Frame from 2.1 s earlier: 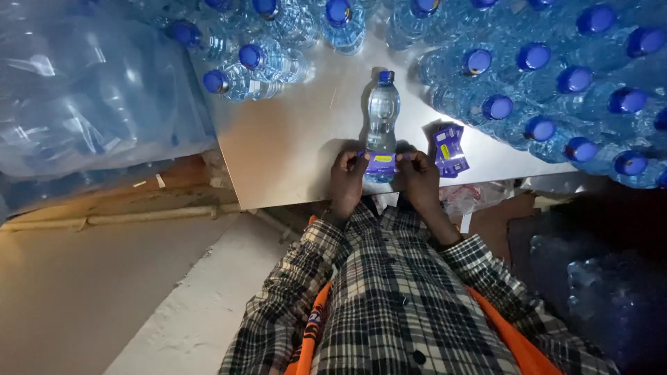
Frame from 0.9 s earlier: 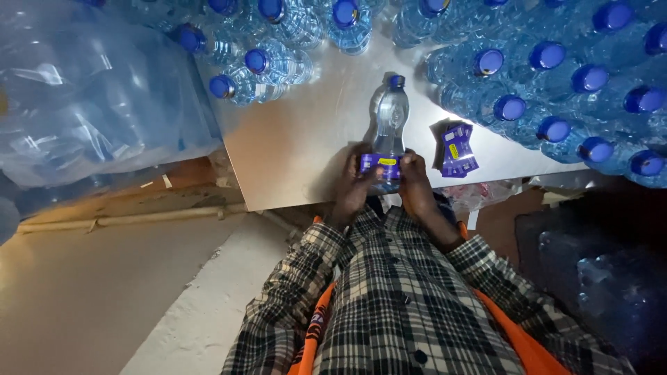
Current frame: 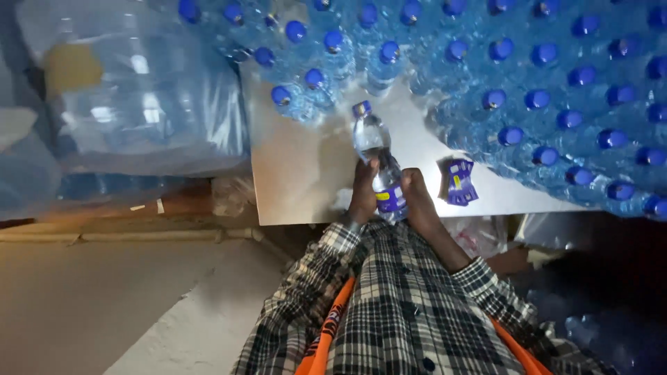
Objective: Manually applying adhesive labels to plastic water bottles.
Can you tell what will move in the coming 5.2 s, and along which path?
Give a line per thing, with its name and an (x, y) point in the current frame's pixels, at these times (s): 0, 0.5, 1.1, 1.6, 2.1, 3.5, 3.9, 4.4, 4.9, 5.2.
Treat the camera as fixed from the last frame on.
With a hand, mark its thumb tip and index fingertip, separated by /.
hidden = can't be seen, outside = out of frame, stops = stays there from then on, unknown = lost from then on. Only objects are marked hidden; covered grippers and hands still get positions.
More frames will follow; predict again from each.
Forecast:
water bottle with blue cap: (376, 158) (227, 99) (239, 69) stops
purple adhesive label: (389, 199) (264, 116) hidden hidden hidden hidden hidden hidden hidden hidden
purple adhesive label: hidden hidden hidden (460, 176) (489, 178) (491, 228) (481, 215) (456, 231) (459, 232) (454, 240)
left hand: (376, 158)/(379, 148) (246, 96)/(209, 93) (256, 73)/(221, 73) (263, 135)/(239, 127) (326, 139)/(311, 118) (484, 227)/(489, 226) (478, 224)/(483, 221) (460, 214)/(457, 216) (460, 222)/(462, 218) (460, 229)/(461, 225)
right hand: (410, 173)/(404, 179) (411, 177)/(413, 173) (434, 189)/(433, 181) (452, 185)/(467, 190) (493, 185)/(498, 178) (500, 223)/(496, 226) (482, 235)/(483, 223) (468, 230)/(470, 221) (459, 231)/(467, 216) (472, 224)/(467, 221)

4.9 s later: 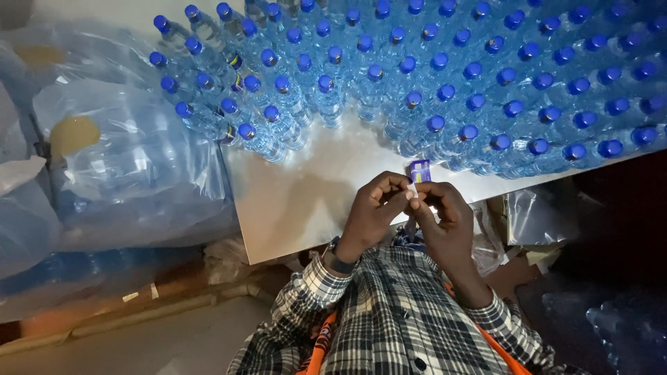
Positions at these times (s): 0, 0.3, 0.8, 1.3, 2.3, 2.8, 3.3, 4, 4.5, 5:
water bottle with blue cap: (264, 145) (264, 145) (264, 145) (264, 145) (262, 143) (306, 181) (307, 184) (310, 182) (305, 185) (261, 179)
purple adhesive label: (413, 201) (410, 209) (365, 154) (386, 172) (359, 166) (326, 210) (313, 204) (317, 205) (315, 199) (281, 185)
left hand: (409, 190)/(412, 189) (411, 196)/(411, 192) (343, 157)/(344, 159) (389, 177)/(391, 166) (277, 146)/(255, 142) (307, 184)/(301, 189) (305, 204)/(308, 208) (312, 204)/(307, 201) (300, 169)/(306, 180) (280, 184)/(249, 178)
right hand: (413, 200)/(416, 186) (422, 191)/(418, 192) (465, 216)/(465, 225) (394, 176)/(386, 176) (392, 179)/(383, 179) (343, 212)/(340, 194) (327, 202)/(328, 192) (333, 196)/(329, 195) (331, 193)/(328, 191) (337, 201)/(332, 194)

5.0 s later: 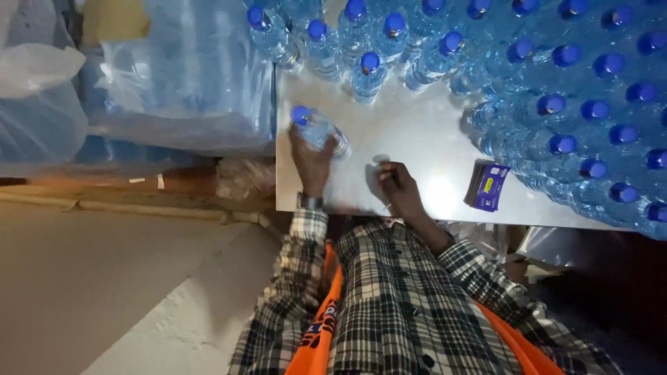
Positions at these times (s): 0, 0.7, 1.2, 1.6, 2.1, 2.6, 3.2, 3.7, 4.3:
water bottle with blue cap: (321, 132) (277, 74) stops
purple adhesive label: (340, 145) (293, 85) stops
purple adhesive label: hidden (491, 182) (503, 189) (475, 189) (462, 201) (468, 195) (418, 169) (444, 186) (473, 149)
left hand: (334, 138)/(301, 120) (286, 92)/(251, 86) (319, 134)/(294, 117) (447, 174)/(457, 171) (455, 191)/(458, 188) (457, 198)/(461, 195) (408, 160)/(409, 155) (443, 185)/(441, 178) (378, 107)/(349, 78)
right hand: (387, 175)/(383, 165) (491, 184)/(502, 187) (514, 195)/(512, 197) (475, 204)/(470, 199) (482, 196)/(476, 199) (452, 208)/(475, 181) (453, 231)/(474, 209) (445, 190)/(441, 188) (490, 186)/(487, 172)

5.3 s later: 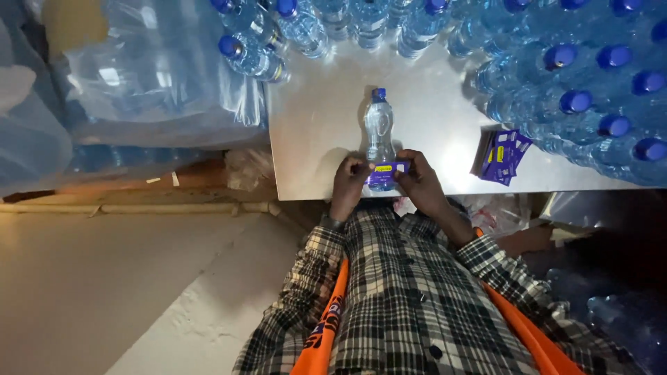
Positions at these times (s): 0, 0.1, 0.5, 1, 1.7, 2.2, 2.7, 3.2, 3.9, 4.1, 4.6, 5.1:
water bottle with blue cap: (379, 138) (379, 138) (379, 138) (385, 138) (378, 129) (363, 143) (262, 111) (258, 96) (256, 102) stops
purple adhesive label: (387, 172) (387, 172) (386, 167) (388, 166) (389, 150) (383, 177) hidden hidden (277, 108) stops
purple adhesive label: hidden hidden hidden hidden hidden hidden hidden (505, 147) (510, 151) (511, 155) (467, 175) (452, 180)
left hand: (374, 162)/(367, 165) (374, 162)/(370, 166) (373, 158)/(369, 166) (384, 171)/(369, 155) (363, 147)/(372, 137) (356, 129)/(341, 109) (280, 108)/(240, 101) (272, 98)/(230, 98) (281, 143)/(262, 135) (291, 143)/(272, 133) (455, 154)/(459, 148) (453, 172)/(454, 173)
right hand: (395, 173)/(399, 154) (394, 173)/(397, 156) (396, 166)/(398, 151) (400, 163)/(397, 153) (404, 131)/(384, 149) (398, 157)/(388, 164) (468, 152)/(468, 139) (507, 151)/(520, 156) (532, 159)/(541, 165) (534, 161)/(546, 166) (450, 183)/(451, 190) (464, 169)/(458, 167)

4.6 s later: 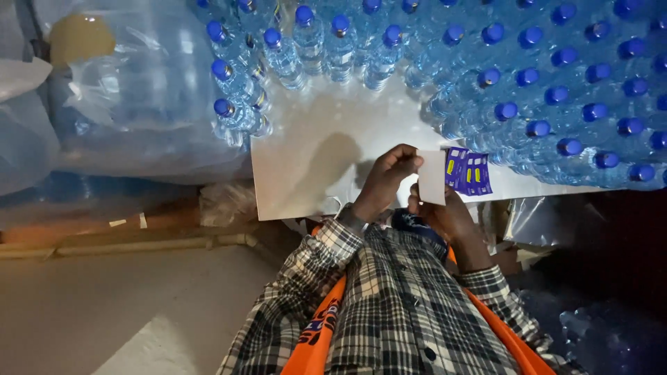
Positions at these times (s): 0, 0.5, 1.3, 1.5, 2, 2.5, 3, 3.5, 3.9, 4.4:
purple adhesive label: (431, 177) (419, 178) (413, 167) (417, 175) (411, 164) (421, 147) (422, 143) (406, 145) (409, 156) (407, 151)
left hand: (419, 158)/(422, 155) (419, 170)/(420, 172) (402, 156)/(408, 162) (412, 162)/(417, 168) (398, 149)/(404, 155) (393, 151)/(401, 156) (407, 167)/(409, 174) (411, 180)/(414, 184) (399, 165)/(401, 168) (403, 174)/(404, 178)
right hand: (419, 187)/(420, 193) (428, 168)/(423, 168) (426, 162)/(423, 158) (431, 161)/(429, 168) (426, 160)/(426, 165) (421, 163)/(422, 173) (423, 165)/(417, 165) (427, 160)/(434, 160) (420, 169)/(415, 164) (430, 171)/(423, 178)

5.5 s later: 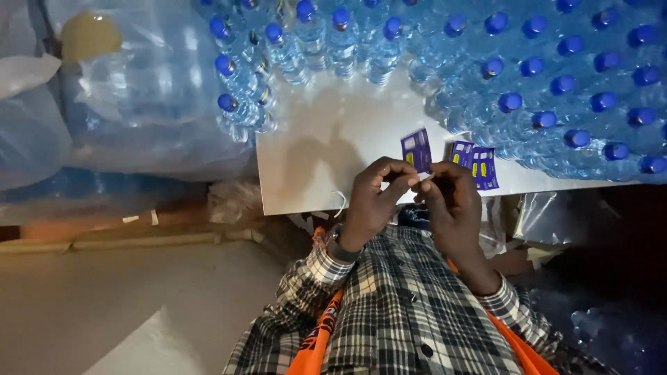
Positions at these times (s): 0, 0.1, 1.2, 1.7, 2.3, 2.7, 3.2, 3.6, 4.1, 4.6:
water bottle with blue cap: (287, 58) (287, 58) (287, 58) (287, 58) (337, 133) (348, 139) stops
purple adhesive label: (417, 152) (408, 149) (400, 140) (433, 158) (390, 160) (354, 166) (356, 176) (356, 174) (353, 172) (357, 164)
left hand: (413, 171)/(416, 168) (415, 171)/(419, 168) (393, 172)/(389, 165) (334, 107)/(299, 87) (351, 133)/(337, 141) (338, 159)/(335, 160) (346, 169)/(343, 173) (349, 164)/(346, 167) (343, 165)/(342, 167) (347, 159)/(340, 150)
right hand: (428, 183)/(432, 167) (428, 184)/(436, 164) (435, 201)/(431, 182) (456, 150)/(465, 146) (400, 154)/(409, 157) (367, 162)/(373, 168) (368, 166)/(372, 173) (369, 166)/(371, 172) (371, 158)/(365, 161) (366, 140)/(351, 155)

